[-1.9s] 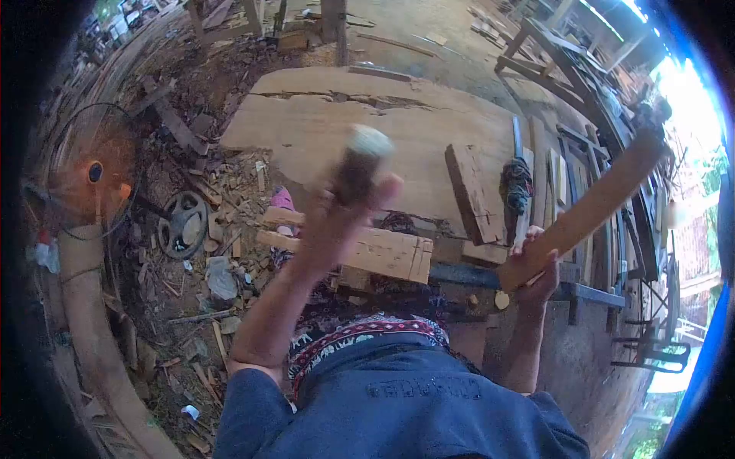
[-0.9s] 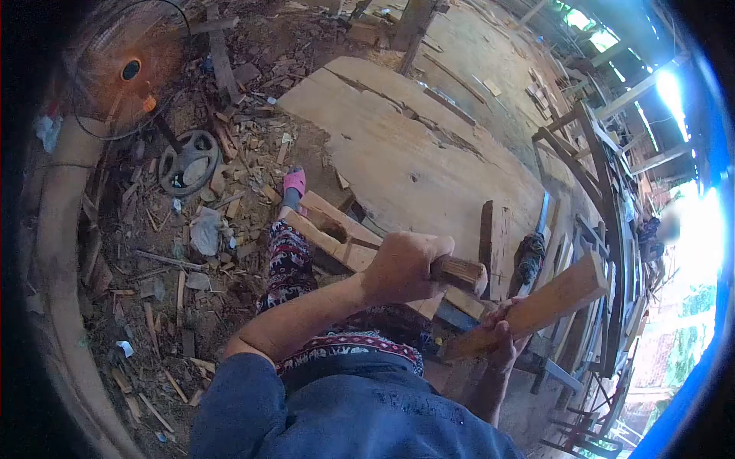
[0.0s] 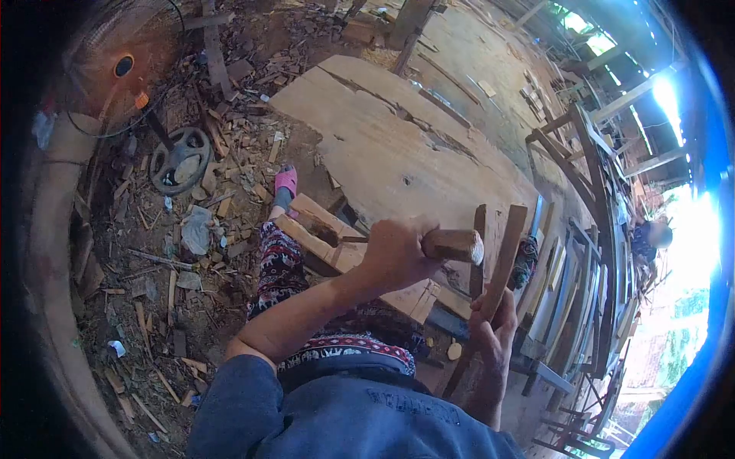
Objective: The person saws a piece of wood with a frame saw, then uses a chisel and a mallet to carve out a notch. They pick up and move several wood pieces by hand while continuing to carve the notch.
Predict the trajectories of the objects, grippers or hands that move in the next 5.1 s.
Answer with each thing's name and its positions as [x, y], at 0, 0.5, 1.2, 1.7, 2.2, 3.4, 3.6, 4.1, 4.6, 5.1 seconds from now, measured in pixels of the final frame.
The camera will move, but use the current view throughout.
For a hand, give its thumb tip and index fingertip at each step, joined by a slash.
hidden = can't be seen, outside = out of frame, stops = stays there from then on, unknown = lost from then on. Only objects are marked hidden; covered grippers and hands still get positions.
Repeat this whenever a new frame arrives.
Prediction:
wooden-handled chisel: [441, 243] [438, 228] [440, 236] [441, 250] [437, 241] [419, 247] [358, 215] [357, 288] [360, 293] [369, 300]
long wooden plank mallet: [495, 293] [580, 338] [547, 289] [530, 302] [575, 308] [456, 308] [451, 307] [449, 283] [440, 282] [446, 288]
left hand: [444, 253]/[430, 238] [436, 231]/[425, 224] [442, 240]/[429, 230] [445, 256]/[432, 240] [442, 245]/[427, 232] [433, 257]/[419, 249] [391, 224]/[373, 205] [348, 279]/[366, 267] [347, 281]/[367, 270] [363, 303]/[377, 283]
right hand: [475, 314]/[489, 286] [588, 375]/[606, 314] [507, 314]/[523, 277] [501, 326]/[511, 299] [521, 318]/[543, 289] [439, 328]/[450, 312] [435, 331]/[454, 319] [437, 310]/[455, 289] [432, 308]/[451, 288] [437, 314]/[451, 294]

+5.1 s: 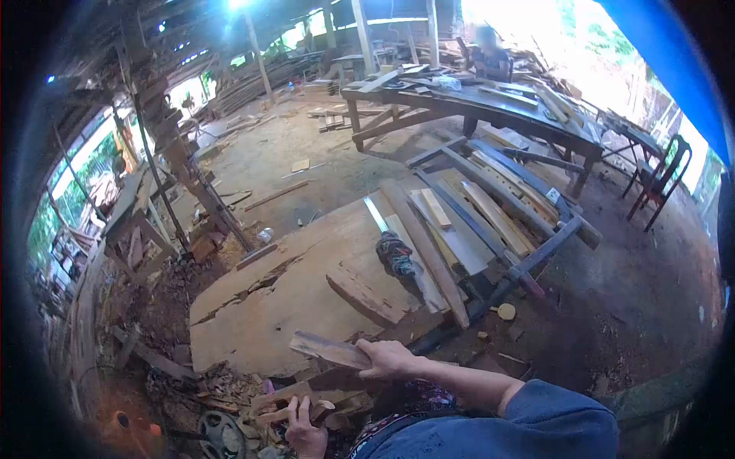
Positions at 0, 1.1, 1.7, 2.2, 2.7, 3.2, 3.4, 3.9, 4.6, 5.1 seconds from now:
wooden-handled chisel: [319, 411] [312, 389] [308, 383] [315, 399] [358, 402] [345, 386] [325, 382] [308, 377] [295, 372] [262, 373]
long wooden plank mallet: [348, 356] [353, 361] [348, 358] [349, 355] [356, 352] [370, 327] [365, 330] [367, 336] [367, 329] [320, 339]
left hand: [320, 415]/[309, 400] [308, 393]/[315, 381] [315, 400]/[300, 382] [326, 406]/[306, 402] [367, 405]/[347, 398] [347, 389]/[332, 375] [339, 385]/[316, 369] [324, 378]/[298, 369] [301, 368]/[284, 369] [263, 364]/[253, 370]
right hand: [361, 374]/[362, 351] [360, 376]/[357, 350] [359, 376]/[356, 349] [363, 373]/[359, 348] [361, 371]/[363, 348] [381, 353]/[373, 331] [383, 355]/[370, 333] [379, 372]/[377, 345] [384, 362]/[384, 339] [342, 383]/[337, 351]

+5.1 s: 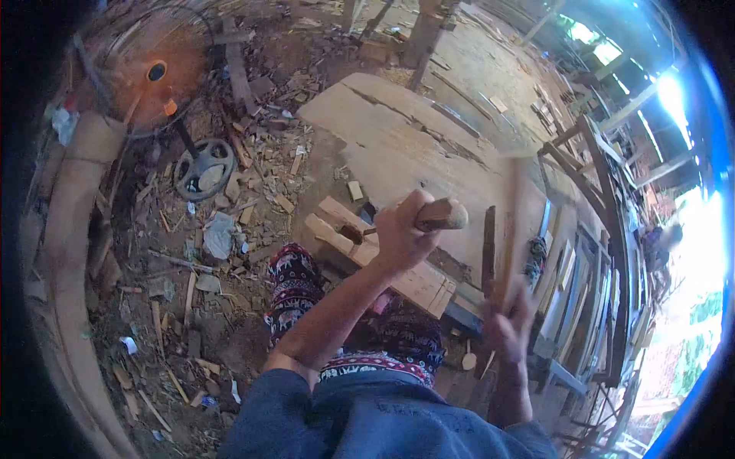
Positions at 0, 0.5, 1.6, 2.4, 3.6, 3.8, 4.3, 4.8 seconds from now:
wooden-handled chisel: [431, 217] [436, 222] [442, 228] [435, 221] [447, 264] [445, 263] [444, 251] [445, 271]
long wooden plank mallet: [511, 264] [548, 267] [545, 277] [495, 267] [534, 303] [533, 301] [491, 291] [580, 326]
left hand: [440, 212]/[430, 205] [441, 224]/[430, 213] [457, 222]/[438, 219] [440, 217]/[430, 208] [453, 264]/[443, 255] [448, 264]/[441, 253] [446, 257]/[440, 245] [451, 268]/[437, 261]
right hand: [482, 309]/[499, 282] [498, 306]/[509, 284] [514, 310]/[526, 294] [485, 307]/[503, 289] [495, 326]/[504, 316] [495, 326]/[504, 315] [461, 342]/[482, 305] [537, 348]/[552, 313]

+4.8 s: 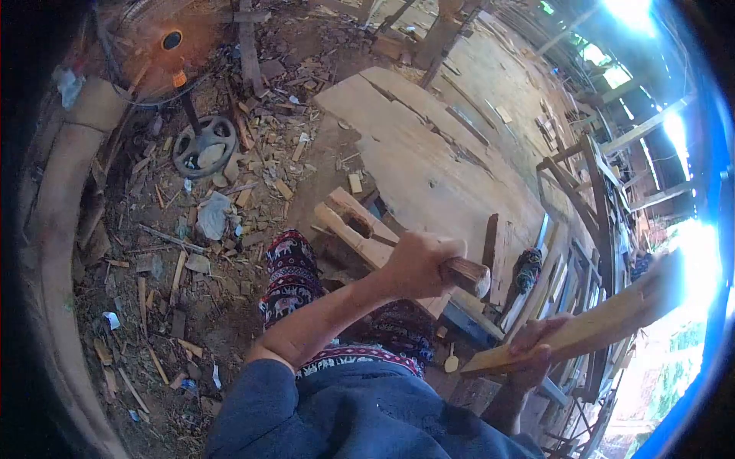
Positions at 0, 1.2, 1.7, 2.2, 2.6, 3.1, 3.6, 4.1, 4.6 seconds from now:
wooden-handled chisel: [457, 272] [451, 254] [460, 290] [456, 275] [457, 266] [457, 245] [453, 236] [466, 272] [458, 257]
long wooden plank mallet: [580, 333] [599, 343] [534, 301] [532, 303] [557, 297] [611, 329] [602, 344] [546, 300] [529, 295]
left hand: [463, 269]/[451, 261] [454, 267]/[452, 249] [461, 286]/[452, 274] [460, 274]/[450, 262] [462, 266]/[453, 254] [467, 251]/[456, 236] [463, 243]/[451, 231] [472, 269]/[460, 260] [465, 264]/[453, 247]
right hand: [541, 350]/[553, 319] [564, 378]/[561, 336] [490, 336]/[505, 319] [487, 340]/[502, 322] [530, 340]/[537, 313] [597, 340]/[590, 311] [551, 359]/[561, 310] [519, 319]/[523, 310] [492, 321]/[502, 312]

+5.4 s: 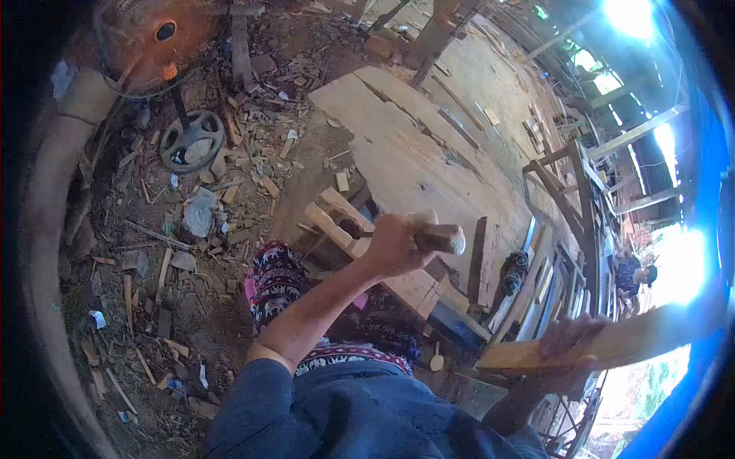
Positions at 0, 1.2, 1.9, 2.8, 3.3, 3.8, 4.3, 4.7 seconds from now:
wooden-handled chisel: [431, 238] [429, 241] [403, 236] [392, 215] [381, 208] [364, 209] [367, 208] [397, 221]
long wooden plank mallet: [603, 345] [484, 279] [462, 273] [467, 286] [466, 282] [467, 281] [478, 296] [478, 296]
left hand: [442, 247]/[432, 235] [449, 233]/[432, 233] [437, 224]/[418, 226] [420, 203]/[403, 213] [411, 195]/[393, 209] [394, 197]/[380, 208] [396, 202]/[382, 208] [423, 209]/[407, 220]
right hand: [571, 371]/[590, 313] [459, 308]/[480, 299] [458, 285]/[470, 289] [466, 289]/[473, 288] [464, 289]/[469, 288] [466, 287]/[472, 286] [563, 319]/[569, 322] unknown

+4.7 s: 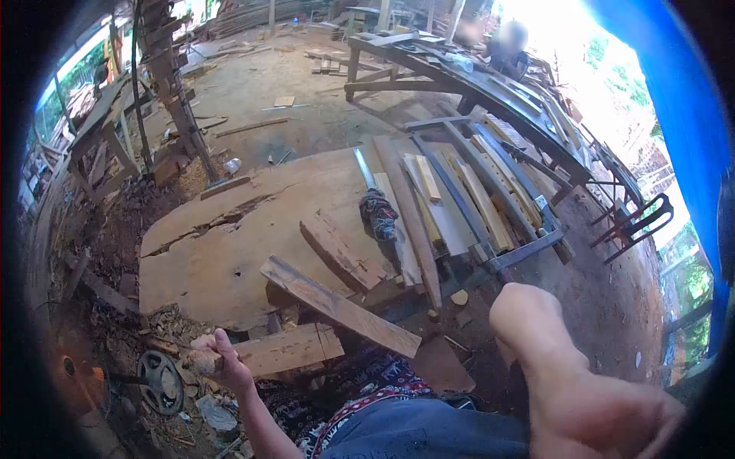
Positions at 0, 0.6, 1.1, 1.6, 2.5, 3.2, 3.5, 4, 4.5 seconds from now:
wooden-handled chisel: [210, 361] [210, 362] [207, 363] [192, 362] [176, 363] [224, 337] [223, 331] stops
long wooden plank mallet: [339, 308] [339, 308] [339, 308] [325, 306] [329, 301] [334, 279] [436, 271] [472, 289] [371, 291]
left hand: [213, 331]/[216, 349] [211, 333]/[214, 343] [213, 335]/[212, 346] [200, 341]/[194, 348] [177, 338]/[181, 351] [222, 322]/[216, 337] [223, 321]/[214, 333] [218, 323]/[208, 332] [222, 328]/[209, 334]

